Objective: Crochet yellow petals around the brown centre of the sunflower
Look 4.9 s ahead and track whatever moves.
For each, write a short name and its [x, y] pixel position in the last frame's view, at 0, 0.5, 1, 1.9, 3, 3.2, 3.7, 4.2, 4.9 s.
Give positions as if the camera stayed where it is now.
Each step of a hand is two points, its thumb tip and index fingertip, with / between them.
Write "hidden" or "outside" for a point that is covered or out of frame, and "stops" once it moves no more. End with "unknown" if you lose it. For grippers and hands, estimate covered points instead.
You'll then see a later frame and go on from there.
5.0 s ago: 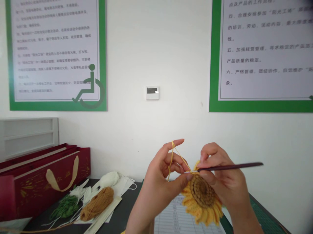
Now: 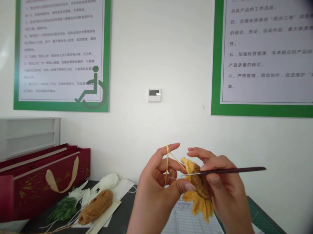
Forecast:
yellow crochet sunflower with brown centre: [199, 187] [194, 185] [191, 180] [194, 181] [193, 179] [195, 180] [197, 181] [200, 186] [203, 191]
crochet hook with dark purple handle: [225, 171] [219, 172] [216, 170] [218, 170] [216, 167] [213, 164] [212, 163] [233, 188] [226, 167]
left hand: [198, 184]/[178, 146] [191, 179]/[175, 143] [179, 174]/[177, 146] [194, 178]/[177, 146] [186, 178]/[176, 147] [188, 174]/[176, 147] [192, 174]/[172, 145] [201, 186]/[175, 146] [199, 183]/[177, 148]
right hand: [211, 173]/[204, 172] [206, 173]/[199, 172] [199, 170]/[195, 171] [211, 170]/[205, 169] [204, 168]/[199, 170] [207, 165]/[201, 167] [204, 164]/[200, 167] [211, 181]/[209, 181] [224, 170]/[217, 170]

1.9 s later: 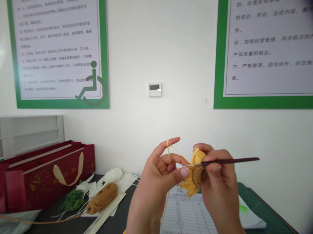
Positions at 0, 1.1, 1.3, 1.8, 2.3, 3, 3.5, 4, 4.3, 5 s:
yellow crochet sunflower with brown centre: [196, 174] [195, 171] [198, 172] [199, 174] [203, 178] [205, 183] [204, 184] [201, 178] [200, 175] [196, 175]
crochet hook with dark purple handle: [221, 162] [219, 159] [215, 156] [214, 156] [237, 179] [229, 159] [248, 163] [238, 203] [232, 191] [249, 178]
left hand: [197, 170]/[178, 140] [188, 171]/[178, 141] [190, 166]/[178, 140] [194, 166]/[173, 139] [203, 178]/[176, 140] [201, 175]/[179, 142] [199, 170]/[178, 142] [198, 166]/[176, 141] [197, 167]/[175, 141] [196, 162]/[162, 132]
right hand: [213, 163]/[207, 162] [207, 161]/[201, 162] [209, 157]/[203, 160] [207, 157]/[202, 160] [214, 173]/[212, 173] [227, 162]/[220, 162] [227, 166]/[222, 163] [213, 189]/[213, 189] [206, 175]/[212, 181] [224, 170]/[222, 167]

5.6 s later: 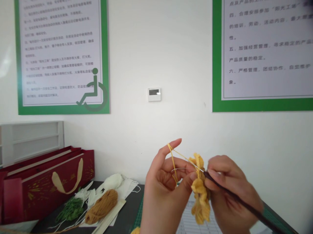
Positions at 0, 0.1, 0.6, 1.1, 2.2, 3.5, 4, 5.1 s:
yellow crochet sunflower with brown centre: [201, 189] [207, 196] [206, 200] [201, 198] [214, 198] [206, 196] [199, 185] [211, 197]
crochet hook with dark purple handle: [232, 195] [229, 205] [262, 185] [229, 174] [231, 170] [220, 201] [212, 196] [224, 197]
left hand: [204, 171]/[178, 141] [214, 179]/[187, 145] [205, 187]/[189, 147] [201, 175]/[173, 138] [215, 182]/[186, 147] [204, 177]/[179, 146] [205, 173]/[173, 142] [216, 184]/[197, 152]
right hand: [204, 182]/[208, 186] [213, 186]/[217, 193] [249, 183]/[242, 181] [216, 168]/[217, 179] [228, 168]/[221, 175] [215, 193]/[219, 210] [207, 188]/[206, 194] [213, 185]/[216, 193]

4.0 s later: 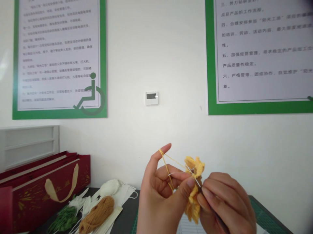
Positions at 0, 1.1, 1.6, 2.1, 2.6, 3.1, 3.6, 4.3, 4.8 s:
yellow crochet sunflower with brown centre: [194, 189] [205, 201] [206, 203] [201, 204] [199, 200] [206, 198] [210, 201] [204, 203] [202, 203]
crochet hook with dark purple handle: [207, 200] [218, 201] [259, 192] [230, 172] [226, 176] [232, 186] [228, 170] [249, 178] [252, 192]
left hand: [200, 177]/[170, 146] [210, 187]/[192, 156] [206, 191]/[193, 160] [205, 190]/[194, 166] [200, 184]/[185, 156] [204, 187]/[186, 155] [208, 189]/[192, 160] [205, 185]/[189, 161] [201, 182]/[187, 162]
right hand: [202, 192]/[201, 198] [208, 189]/[210, 197] [245, 186]/[243, 187] [231, 169]/[223, 180] [212, 176]/[216, 182] [212, 182]/[212, 185] [227, 171]/[219, 175] [233, 183]/[225, 182] [230, 192]/[225, 187]

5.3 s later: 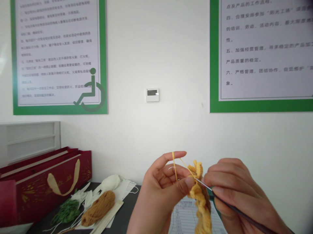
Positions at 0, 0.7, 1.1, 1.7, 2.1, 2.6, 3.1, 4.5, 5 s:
yellow crochet sunflower with brown centre: [201, 197] [200, 187] [199, 192] [200, 193] [201, 194] [204, 191] [208, 194] [208, 195] [200, 196]
crochet hook with dark purple handle: [234, 208] [231, 204] [253, 184] [220, 166] [219, 165] [217, 165] [231, 201] [221, 195] [225, 167]
left hand: [200, 176]/[187, 155] [202, 171]/[188, 151] [199, 172]/[187, 157] [198, 169]/[191, 164] [197, 171]/[189, 162] [199, 172]/[191, 163] [205, 187]/[188, 180] [209, 188]/[192, 180] [204, 189]/[188, 180]
right hand: [210, 194]/[212, 197] [207, 187]/[207, 186] [226, 176]/[222, 176] [212, 161]/[211, 175] [211, 157]/[211, 175] [213, 160]/[214, 176] [215, 189]/[219, 190] [219, 192]/[221, 192] [222, 165]/[219, 177]

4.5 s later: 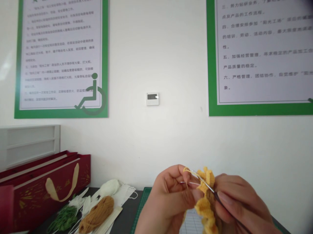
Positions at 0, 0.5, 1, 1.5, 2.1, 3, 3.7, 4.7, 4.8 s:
yellow crochet sunflower with brown centre: [207, 200] [200, 201] [198, 197] [207, 198] [205, 200] [200, 191] [199, 196] [205, 198] [205, 198]
crochet hook with dark purple handle: [219, 200] [223, 172] [206, 186] [222, 170] [252, 180] [209, 193] [226, 176] [235, 183] [241, 197]
left hand: [208, 193]/[192, 185] [203, 194]/[188, 185] [196, 179]/[187, 160] [203, 185]/[192, 160] [200, 181]/[191, 165] [202, 178]/[188, 158] [197, 175]/[189, 163] [201, 180]/[193, 185] [203, 183]/[192, 194]
right hand: [217, 196]/[219, 197] [220, 170]/[217, 181] [203, 185]/[202, 192] [224, 170]/[216, 174] [231, 182]/[224, 182] [207, 186]/[207, 200] [212, 171]/[212, 180] [216, 177]/[216, 179] [211, 186]/[213, 186]

